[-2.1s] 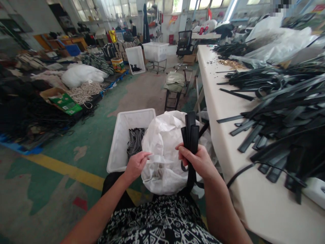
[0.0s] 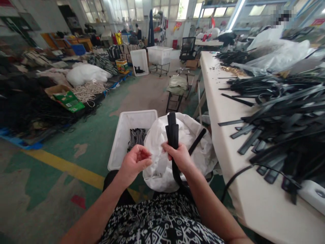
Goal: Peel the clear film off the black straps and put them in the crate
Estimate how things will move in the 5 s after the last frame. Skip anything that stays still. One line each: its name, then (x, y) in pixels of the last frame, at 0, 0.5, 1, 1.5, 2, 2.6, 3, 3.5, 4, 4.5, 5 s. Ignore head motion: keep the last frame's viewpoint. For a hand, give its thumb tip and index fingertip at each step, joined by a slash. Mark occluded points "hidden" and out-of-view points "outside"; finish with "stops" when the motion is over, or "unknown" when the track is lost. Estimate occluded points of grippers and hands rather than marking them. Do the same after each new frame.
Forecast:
bunch of black straps: (173, 137) (168, 140) (164, 148) (159, 151) (157, 149) (156, 152) (175, 148) (164, 155) (160, 155) (159, 154) (165, 164)
black strap: hidden hidden hidden hidden hidden hidden (161, 149) (151, 158) (150, 157) (150, 159) (147, 170)
clear film sleeve: (155, 157) (148, 157) (143, 146) (140, 146) (146, 148) (143, 152) (139, 148) (133, 147) (134, 146) (140, 149) (135, 147)
left hand: (152, 165)/(151, 158) (150, 151)/(150, 154) (141, 145)/(144, 143) (143, 144)/(141, 148) (149, 150)/(149, 153) (151, 153)/(152, 160) (139, 150)/(140, 145) (135, 146)/(135, 149) (135, 147)/(136, 149) (141, 151)/(143, 152) (130, 149)/(132, 149)
right hand: (162, 144)/(163, 148) (164, 147)/(161, 146) (162, 154)/(157, 160) (158, 158)/(154, 164) (155, 160)/(155, 165) (155, 161)/(154, 169) (167, 157)/(167, 158) (161, 165)/(162, 168) (158, 165)/(160, 167) (156, 164)/(158, 170) (162, 174)/(162, 178)

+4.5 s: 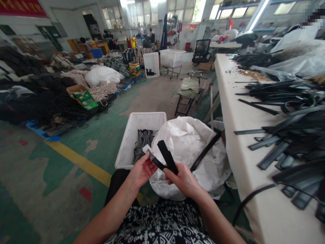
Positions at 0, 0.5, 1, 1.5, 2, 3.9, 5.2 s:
bunch of black straps: (168, 158) (174, 170) (169, 160) (165, 156) (168, 153) (191, 152) (182, 145)
black strap: (158, 163) (154, 174) (152, 160) (153, 157) (157, 152) hidden hidden
clear film sleeve: (148, 151) (144, 148) (131, 138) (127, 139) (144, 157) hidden hidden
black strap: hidden hidden hidden hidden hidden (176, 151) (165, 156)
clear film sleeve: hidden hidden hidden hidden hidden (157, 164) (156, 182)
left hand: (149, 153)/(151, 154) (139, 150)/(141, 150) (145, 151)/(145, 152) (147, 153)/(147, 154) (156, 158)/(156, 161) (157, 169)/(155, 167) (157, 178)/(162, 179)
right hand: (164, 169)/(166, 175) (170, 180)/(169, 184) (164, 170)/(164, 177) (163, 166)/(164, 173) (164, 164)/(166, 172) (183, 158)/(182, 168) (171, 152)/(170, 155)

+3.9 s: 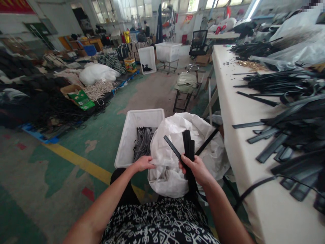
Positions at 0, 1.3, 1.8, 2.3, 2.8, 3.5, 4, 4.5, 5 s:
bunch of black straps: (189, 149) (179, 142) (182, 140) (182, 143) (167, 158) (160, 168) (157, 171) (156, 164) (162, 165)
black strap: (174, 148) (162, 155) (162, 152) (166, 149) (148, 165) (147, 162) (147, 163) (150, 168) (150, 166)
clear film sleeve: (156, 163) (154, 181) (154, 193) (90, 137) (84, 165) (126, 152) (130, 154) (134, 158) (132, 160)
left hand: (156, 167)/(153, 166) (154, 177)/(160, 178) (150, 208)/(154, 202) (53, 128)/(54, 126) (128, 152)/(128, 153) (132, 155)/(133, 155) (137, 158)/(137, 158) (141, 161)/(142, 162) (138, 164)/(139, 164)
right hand: (181, 156)/(180, 165) (168, 150)/(167, 153) (171, 147)/(171, 150) (173, 149)/(170, 151) (160, 167)/(163, 169) (160, 168)/(160, 168) (157, 169)/(157, 169) (159, 167)/(162, 170) (163, 168)/(169, 173)

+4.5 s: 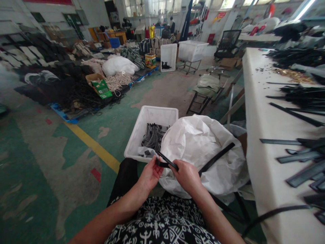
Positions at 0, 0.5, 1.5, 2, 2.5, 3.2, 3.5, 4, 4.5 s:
bunch of black straps: (169, 162) (175, 164) (162, 171) (163, 170) (167, 167) (176, 160) (173, 160) (188, 157) (186, 159)
black strap: (162, 164) (163, 163) (151, 170) (149, 165) (156, 167) (165, 162) (163, 160) (160, 126) hidden
clear film sleeve: (148, 152) (145, 153) (141, 163) (139, 157) (142, 157) (153, 152) (159, 156) (156, 131) hidden
left hand: (153, 156)/(155, 157) (151, 158)/(152, 158) (153, 173)/(154, 173) (152, 168)/(152, 169) (149, 163)/(149, 163) (160, 157)/(159, 157) (167, 163)/(166, 163) (164, 116)/(164, 117) unknown
right hand: (172, 165)/(173, 169) (176, 168)/(181, 174) (165, 174)/(167, 178) (164, 174)/(167, 179) (166, 171)/(169, 177) (172, 165)/(173, 173) (171, 165)/(171, 172) (181, 162)/(179, 165) (179, 164)/(178, 168)

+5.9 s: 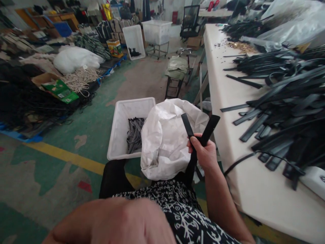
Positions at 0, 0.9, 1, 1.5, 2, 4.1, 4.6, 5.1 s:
bunch of black straps: (199, 137) (180, 140) (172, 143) (165, 139) (166, 136) (150, 145) (146, 149) (153, 156)
black strap: (188, 127) (164, 144) (157, 149) (154, 145) (148, 142) (134, 154) (132, 155) (139, 155)
clear film sleeve: hidden (142, 149) (131, 151) (144, 166) (145, 166) (119, 152) (123, 158) (122, 148)
right hand: (191, 137)/(191, 138) (173, 151)/(171, 155) (169, 153)/(166, 157) (161, 152)/(158, 155) (157, 148)/(154, 152) (141, 157)/(140, 157) (142, 158)/(142, 160) (149, 160)/(152, 165)

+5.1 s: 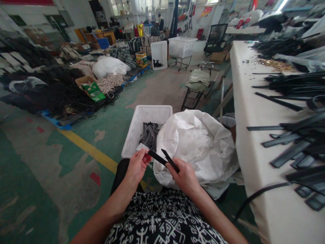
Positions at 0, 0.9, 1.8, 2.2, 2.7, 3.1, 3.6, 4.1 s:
bunch of black straps: (171, 161) (171, 155) (166, 152) (167, 151) (170, 152) (173, 151) (170, 162) (176, 154)
black strap: (158, 158) (156, 154) (156, 152) (158, 153) (158, 152) (159, 151) (160, 158) (162, 156)
clear film sleeve: (143, 148) (141, 144) (144, 140) (149, 145) (144, 140) (144, 141) (155, 153) (150, 147)
left hand: (145, 149)/(145, 151) (147, 148)/(146, 150) (153, 150)/(153, 152) (152, 148)/(153, 149) (151, 145)/(151, 146) (150, 144)/(149, 146) (162, 157)/(161, 160) (154, 150)/(152, 152)
right hand: (167, 164)/(169, 170) (167, 160)/(171, 168) (164, 158)/(167, 166) (164, 158)/(166, 165) (167, 159)/(168, 166) (169, 156)/(171, 164) (170, 165)/(173, 171) (171, 160)/(171, 168)

